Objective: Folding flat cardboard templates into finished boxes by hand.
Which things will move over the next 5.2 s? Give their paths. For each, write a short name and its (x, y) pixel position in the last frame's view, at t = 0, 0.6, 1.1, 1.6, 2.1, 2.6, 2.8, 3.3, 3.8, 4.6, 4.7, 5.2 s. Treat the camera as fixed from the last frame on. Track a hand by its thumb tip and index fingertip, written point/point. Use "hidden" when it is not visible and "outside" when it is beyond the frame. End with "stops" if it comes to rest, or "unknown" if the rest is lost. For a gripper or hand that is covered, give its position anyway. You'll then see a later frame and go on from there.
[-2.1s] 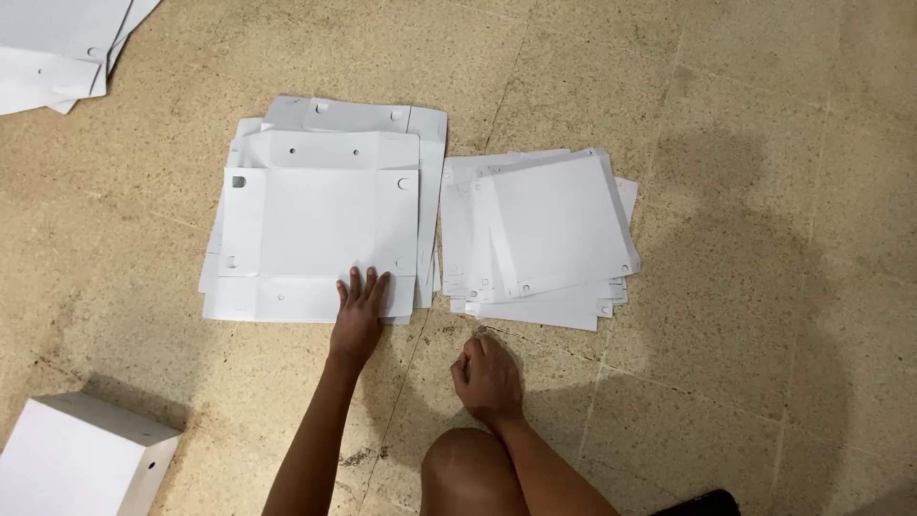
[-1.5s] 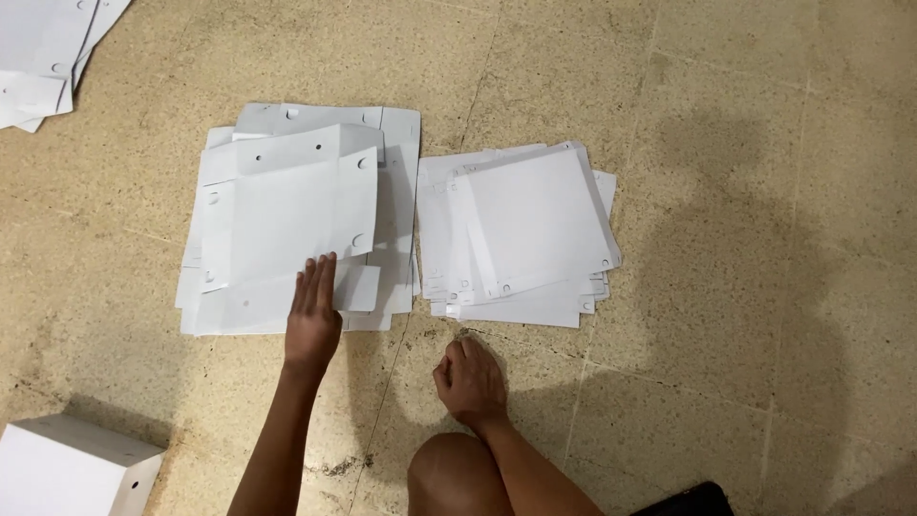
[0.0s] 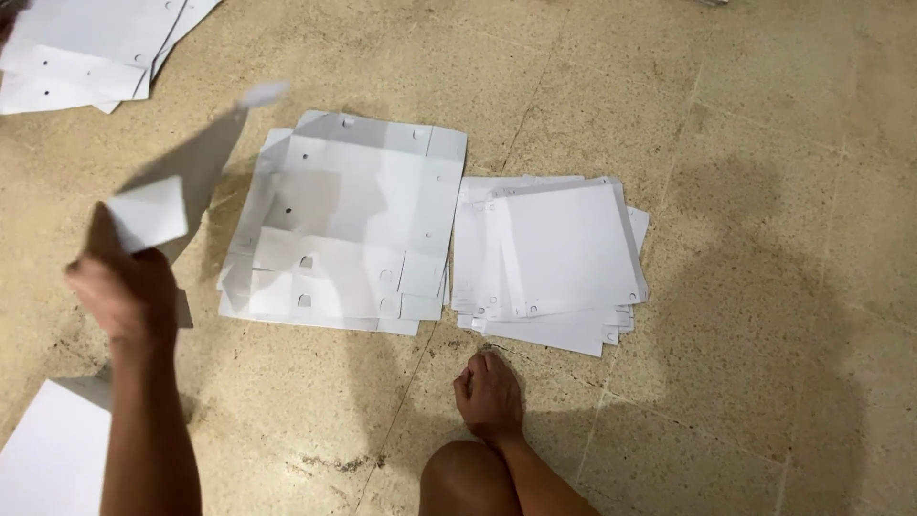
white and grey cardboard box template: (179, 193) outside outside outside outside outside outside outside outside outside outside outside
left hand: (114, 227)/(109, 205) outside outside outside outside outside outside outside outside outside outside outside
right hand: (464, 373)/(472, 375) (481, 373)/(489, 375) (492, 369)/(500, 371) (427, 447)/(458, 431) outside (367, 508)/(375, 455) (365, 501)/(375, 460) outside outside (331, 506)/(336, 496) (314, 489)/(318, 479) (264, 452)/(267, 446)

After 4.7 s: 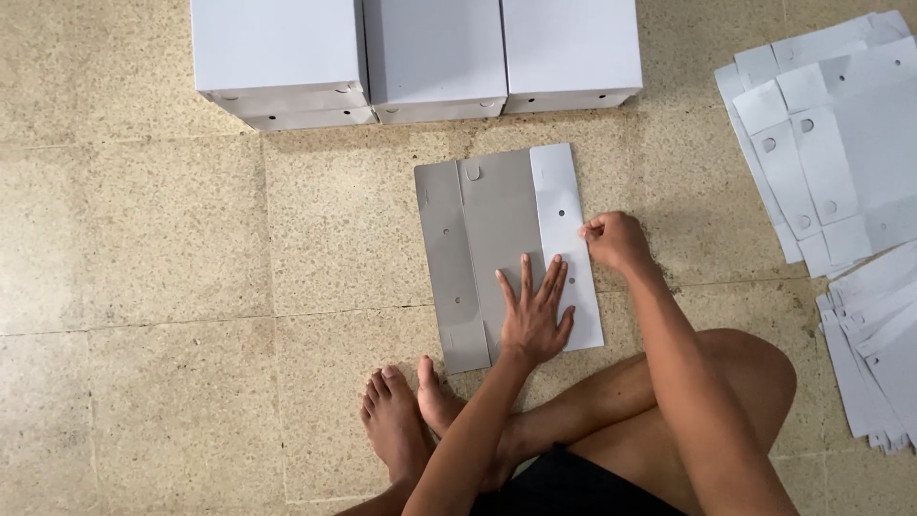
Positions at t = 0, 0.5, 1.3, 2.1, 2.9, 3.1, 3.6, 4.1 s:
white and grey cardboard box template: (512, 255) (509, 255) (518, 259) (524, 262) (527, 248) (531, 245) (526, 244) (523, 242)
left hand: (568, 311)/(564, 266) (566, 304)/(561, 257) (497, 275)/(500, 243) (526, 307)/(520, 268) (507, 227)/(497, 221) (503, 230)/(489, 189) stops
right hand: (590, 237)/(587, 234) (570, 174)/(568, 173) (578, 286)/(576, 247) (569, 288)/(564, 250) (564, 239)/(550, 215) (558, 217)/(549, 199) (540, 210)/(558, 169) (537, 210)/(557, 168)

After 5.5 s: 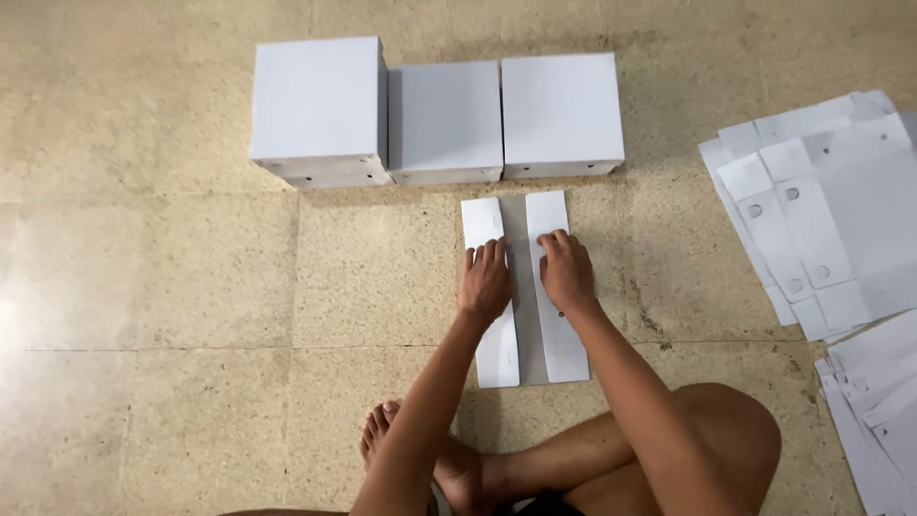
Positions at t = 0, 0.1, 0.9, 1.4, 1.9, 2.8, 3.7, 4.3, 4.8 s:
white and grey cardboard box template: (523, 287) (527, 289) (534, 278) (526, 282) (546, 275) (537, 266) (542, 266) (543, 257) (541, 259)
left hand: (498, 275)/(499, 240) (502, 292)/(499, 250) (530, 379)/(508, 314) (526, 378)/(534, 328) (492, 337)/(483, 326) (465, 379)/(467, 307) (462, 323)/(469, 308) (471, 311)/(476, 285) (493, 357)/(474, 291)
right hand: (545, 256)/(537, 242) (558, 275)/(545, 251) (555, 351)/(587, 318) (555, 337)/(582, 317) (632, 338)/(643, 327) (611, 364)/(620, 302) (621, 319)/(657, 292) (606, 320)/(608, 303) (595, 361)/(603, 296)

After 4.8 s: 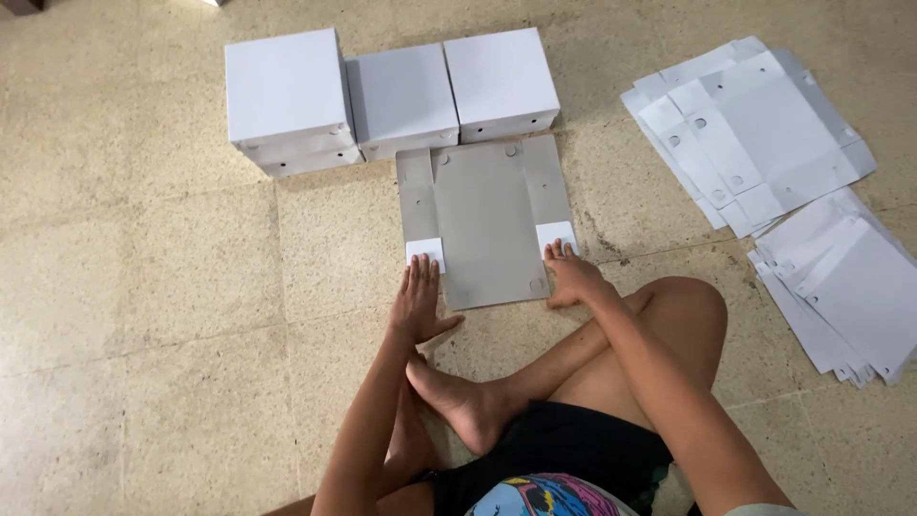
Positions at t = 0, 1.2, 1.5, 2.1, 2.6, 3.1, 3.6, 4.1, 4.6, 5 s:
white and grey cardboard box template: (486, 222) (485, 201) (477, 205) (478, 218) (479, 224) (481, 243) (480, 246) (481, 237) (482, 247) (484, 245)
left hand: (460, 319)/(432, 261) (442, 271)/(448, 246) (453, 274)/(448, 254) (466, 258)/(452, 266) (462, 263)/(458, 231) (469, 278)/(454, 243) (468, 277)/(450, 244) (466, 268)/(449, 234) (421, 243)/(434, 231) (423, 252)/(428, 181)
right hand: (550, 302)/(547, 248) (524, 270)/(513, 233) (518, 269)/(509, 240) (509, 258)/(522, 264) (510, 252)/(518, 221) (516, 252)/(518, 220) (513, 243)/(519, 223) (519, 230)/(520, 209) (543, 220)/(526, 179) (540, 223)/(523, 167)

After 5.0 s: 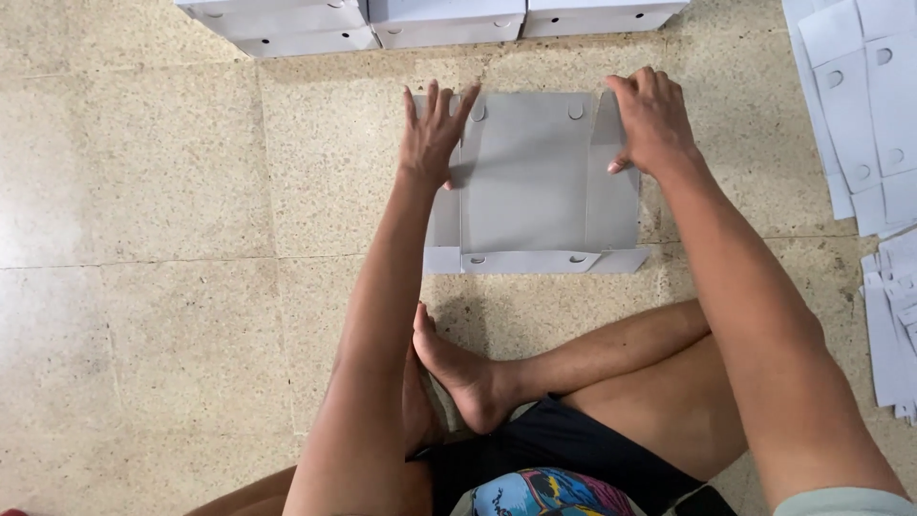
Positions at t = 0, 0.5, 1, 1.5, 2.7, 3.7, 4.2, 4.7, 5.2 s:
white and grey cardboard box template: (527, 188) (532, 181) (528, 196) (523, 195) (530, 206) (532, 223) (528, 205) (543, 219) (531, 210)
left hand: (445, 179)/(467, 79) (449, 175)/(456, 159) (439, 157)/(458, 127) (434, 145)/(474, 70) (472, 192)/(498, 150) (463, 167)/(459, 127) (475, 159)/(459, 122) (465, 202)/(415, 136) (438, 264)/(438, 236)
right hand: (612, 170)/(612, 79) (618, 163)/(616, 138) (602, 173)/(609, 130) (597, 164)/(575, 68) (559, 179)/(545, 157) (648, 194)/(685, 149) (631, 179)/(643, 147) (643, 185)/(703, 153) (629, 258)/(634, 236)

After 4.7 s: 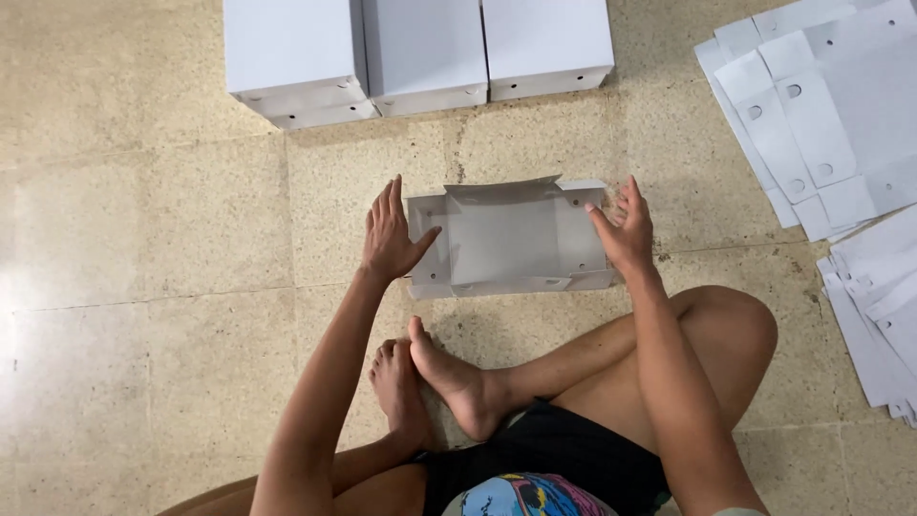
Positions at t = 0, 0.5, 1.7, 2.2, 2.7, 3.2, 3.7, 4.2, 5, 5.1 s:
white and grey cardboard box template: (504, 241) (501, 240) (504, 228) (496, 218) (501, 216) (490, 201) (491, 198) (482, 200) stops
left hand: (440, 229)/(399, 180) (425, 289)/(424, 266) (477, 296)/(468, 268) (467, 291)/(464, 288) (525, 290)/(520, 287) (520, 284)/(529, 271) (524, 276)/(525, 268) (522, 263)/(520, 260) stops
right hand: (584, 210)/(631, 184) (587, 275)/(590, 257) (542, 283)/(569, 215) (561, 266)/(556, 258) (546, 258)/(558, 238) (537, 256)/(527, 267) (535, 260)/(533, 280) (537, 252)/(528, 271) (533, 261)/(534, 266) (533, 262)/(535, 270)

